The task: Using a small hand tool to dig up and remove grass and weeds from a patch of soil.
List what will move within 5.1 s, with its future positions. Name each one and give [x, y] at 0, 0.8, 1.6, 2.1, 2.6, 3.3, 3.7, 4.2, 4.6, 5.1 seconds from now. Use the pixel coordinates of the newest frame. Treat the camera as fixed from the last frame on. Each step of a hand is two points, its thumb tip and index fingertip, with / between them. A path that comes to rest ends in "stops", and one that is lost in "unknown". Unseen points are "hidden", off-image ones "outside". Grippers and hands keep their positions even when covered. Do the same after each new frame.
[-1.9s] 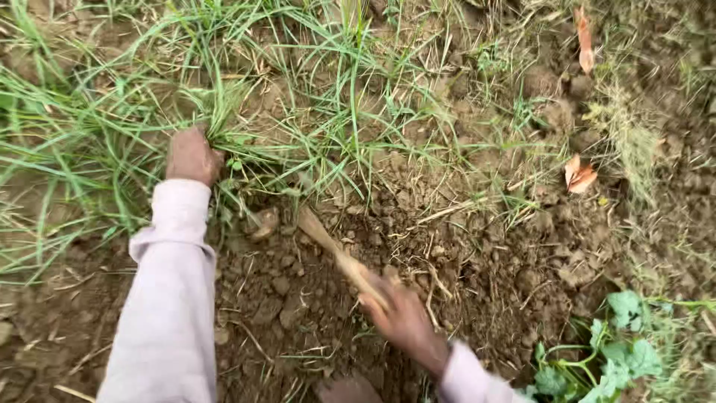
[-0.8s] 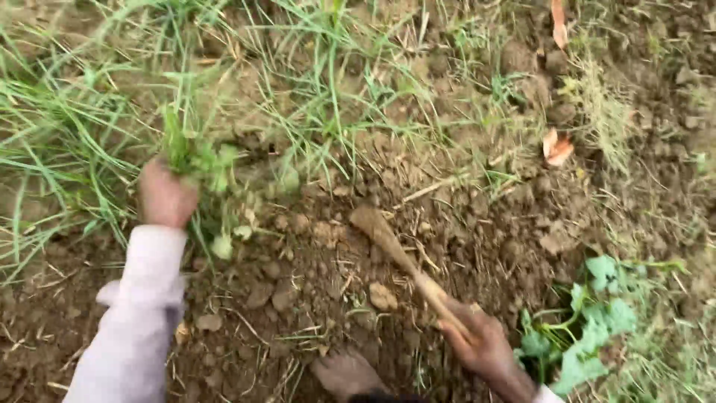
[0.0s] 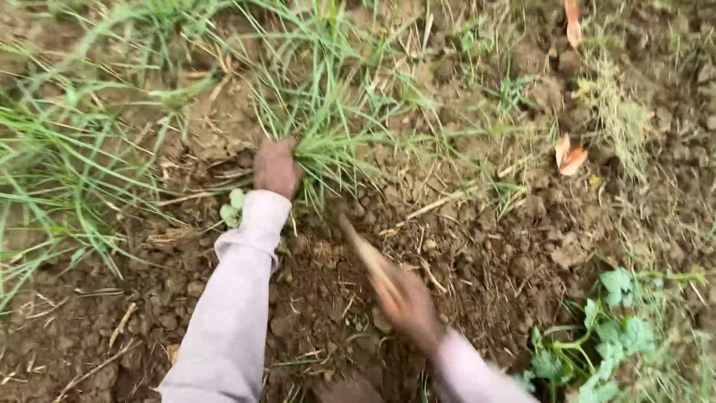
small wooden-handled weeding tool: [367, 253] [360, 252] [392, 263] [377, 264] [373, 255] [336, 222] [352, 269] [349, 257] [339, 241] [321, 219]
bunch of green grass and weeds: [300, 151] [258, 143] [352, 144] [340, 138] [226, 161] [280, 147] [276, 159] [258, 146] [237, 147] [237, 136]
left hand: [288, 165]/[298, 144] [266, 144]/[267, 126] [348, 165]/[336, 137] [326, 149]/[322, 145] [192, 149]/[185, 156] [259, 128]/[269, 124] [251, 145]/[255, 135] [236, 136]/[239, 121] [216, 128]/[221, 118] [213, 119]/[218, 111]
right hand: [381, 289]/[383, 264] [383, 286]/[385, 261] [405, 310]/[409, 285] [385, 288]/[387, 267] [387, 294]/[392, 269] [349, 257]/[352, 226] [364, 299]/[369, 267] [354, 274]/[359, 245] [351, 277]/[357, 248] [336, 264]/[342, 235]

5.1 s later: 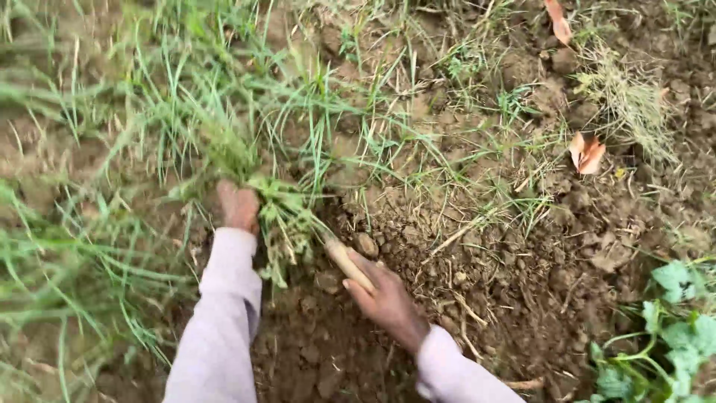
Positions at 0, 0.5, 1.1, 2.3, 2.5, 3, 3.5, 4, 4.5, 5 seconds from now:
small wooden-handled weeding tool: [338, 252] [361, 270] [341, 241] [410, 338] [458, 361] [453, 319] [408, 255] [430, 297] [395, 235] [384, 233]
bunch of green grass and weeds: [255, 188] [271, 193] [307, 149] [297, 288] [229, 217] [381, 156] [374, 156] [310, 201] [342, 130] [346, 138]
left hand: [232, 178]/[236, 169] [259, 185]/[249, 161] [296, 160]/[292, 161] [265, 291]/[268, 277] [236, 241]/[227, 232] [361, 173]/[360, 168] [360, 169]/[356, 173] [293, 201]/[292, 197] [324, 145]/[324, 140] [328, 144]/[327, 139]
right hand: [357, 293]/[360, 264] [383, 316]/[387, 288] [351, 275]/[355, 250] [439, 396]/[443, 352] outside/[496, 380] [469, 374]/[475, 343] [421, 297]/[422, 276] [444, 338]/[451, 310] [408, 276]/[414, 252] [389, 256]/[396, 228]

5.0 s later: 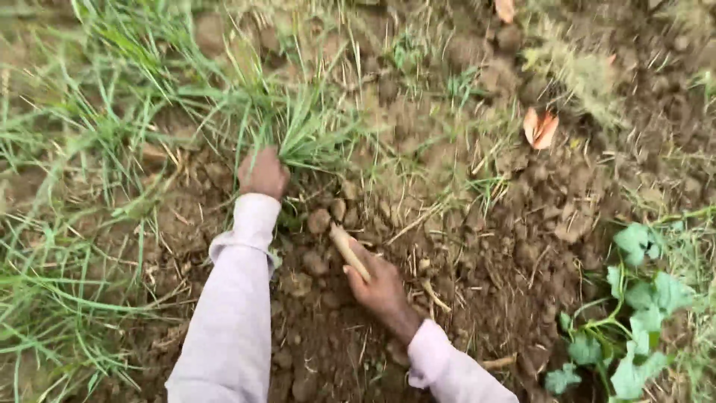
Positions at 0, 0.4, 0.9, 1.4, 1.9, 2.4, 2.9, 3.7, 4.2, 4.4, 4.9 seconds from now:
small wooden-handled weeding tool: [342, 242] [337, 228] [416, 327] [437, 336] [411, 305] [394, 265] [410, 297] [393, 267] [404, 284] [407, 278] [417, 278]
bunch of green grass and weeds: [291, 151] [282, 139] [218, 210] [343, 161] [367, 167] [376, 167] [305, 157] [336, 161] [384, 170] [384, 172] [318, 125]
left hand: [273, 161]/[271, 156] [270, 165]/[263, 159] [199, 212]/[195, 205] [324, 180]/[326, 165] [347, 181]/[347, 176] [354, 170]/[351, 168] [300, 180]/[301, 162] [326, 181]/[333, 161] [363, 174]/[359, 176] [362, 172]/[359, 174] [316, 153]/[316, 135]
right hand: [350, 265]/[353, 235] [346, 266]/[351, 236] [450, 381]/[455, 348] [448, 373]/[450, 344] [426, 338]/[429, 314] [402, 307]/[410, 278] [419, 333]/[427, 304] [396, 293]/[406, 264] [413, 322]/[423, 290] [422, 313]/[426, 288] [425, 323]/[435, 294]

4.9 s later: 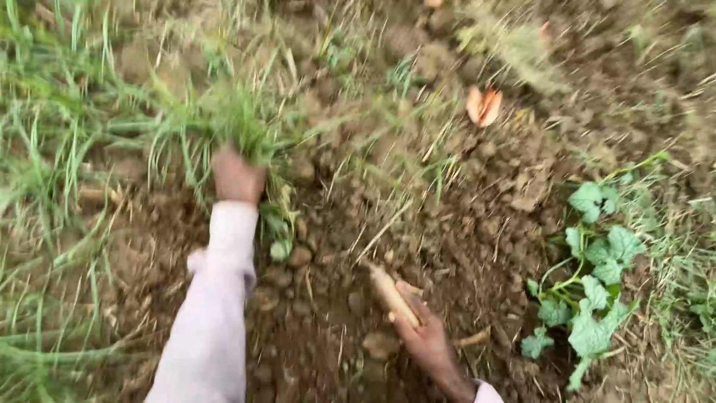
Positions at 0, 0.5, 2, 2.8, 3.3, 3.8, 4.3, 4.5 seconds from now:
small wooden-handled weeding tool: [381, 281] [348, 254] [394, 311] [465, 317] [444, 305] [426, 297] [437, 310] [416, 276]
bunch of green grass and weeds: [255, 148] [306, 151] [232, 224] [340, 183] [367, 168] [398, 194] [300, 189] [342, 171]
left hand: [258, 175]/[255, 158] [291, 158]/[290, 154] [195, 239]/[192, 228] [311, 201]/[312, 188] [352, 190]/[346, 185] [372, 190]/[371, 191] [299, 200]/[297, 190] [323, 182]/[318, 180]
right hand: [394, 325]/[401, 294] [364, 291]/[371, 261] [427, 362]/[431, 323] [483, 372]/[494, 345] [453, 346]/[459, 312] [431, 327]/[439, 295] [445, 346]/[455, 316] [429, 312]/[439, 283]

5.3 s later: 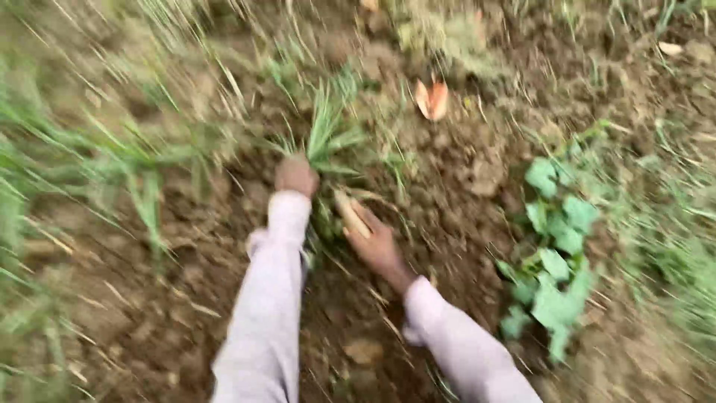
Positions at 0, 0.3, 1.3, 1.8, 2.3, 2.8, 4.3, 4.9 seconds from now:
small wooden-handled weeding tool: [347, 208] [409, 267] [456, 296] [435, 273] [421, 252] [427, 271] [413, 231] [399, 221]
bunch of green grass and weeds: [322, 157] [259, 156] [302, 155] [413, 166] [410, 163] [380, 153] [311, 135] [337, 128]
left hand: [305, 166]/[301, 164] [264, 160]/[269, 156] [303, 167]/[291, 159] [390, 158]/[395, 153] [390, 161]/[387, 163] [368, 169]/[366, 162] [306, 137]/[304, 129] [328, 136]/[322, 133]
right hand: [352, 234]/[360, 206] [425, 305]/[428, 271] [479, 336]/[482, 309] [460, 320]/[464, 298] [431, 295]/[437, 270] [432, 308]/[438, 283] [423, 276]/[428, 250] [406, 248]/[412, 223]

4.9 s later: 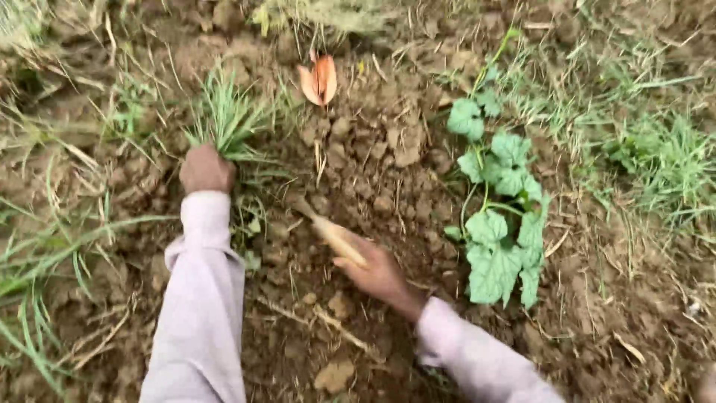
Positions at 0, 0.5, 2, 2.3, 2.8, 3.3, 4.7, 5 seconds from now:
small wooden-handled weeding tool: [327, 229] [346, 263] [312, 209] [365, 237] [340, 201] [353, 176] [332, 239] [314, 218]
bunch of green grass and weeds: [233, 143] [235, 153] [266, 113] [266, 89] [300, 84] [298, 92] [230, 124] [203, 146]
left hand: [225, 156]/[218, 155] [235, 153]/[201, 143] [247, 124]/[247, 115] [248, 101]/[244, 88] [283, 101]/[282, 103] [293, 105]/[281, 110] [223, 146]/[189, 128] [208, 166]/[197, 157]
right hand: [344, 257]/[343, 224] [350, 272]/[349, 241] [322, 233]/[325, 204] [375, 276]/[381, 245] [351, 247]/[355, 216] [355, 219]/[360, 189] [335, 248]/[339, 215] [322, 250]/[325, 212]

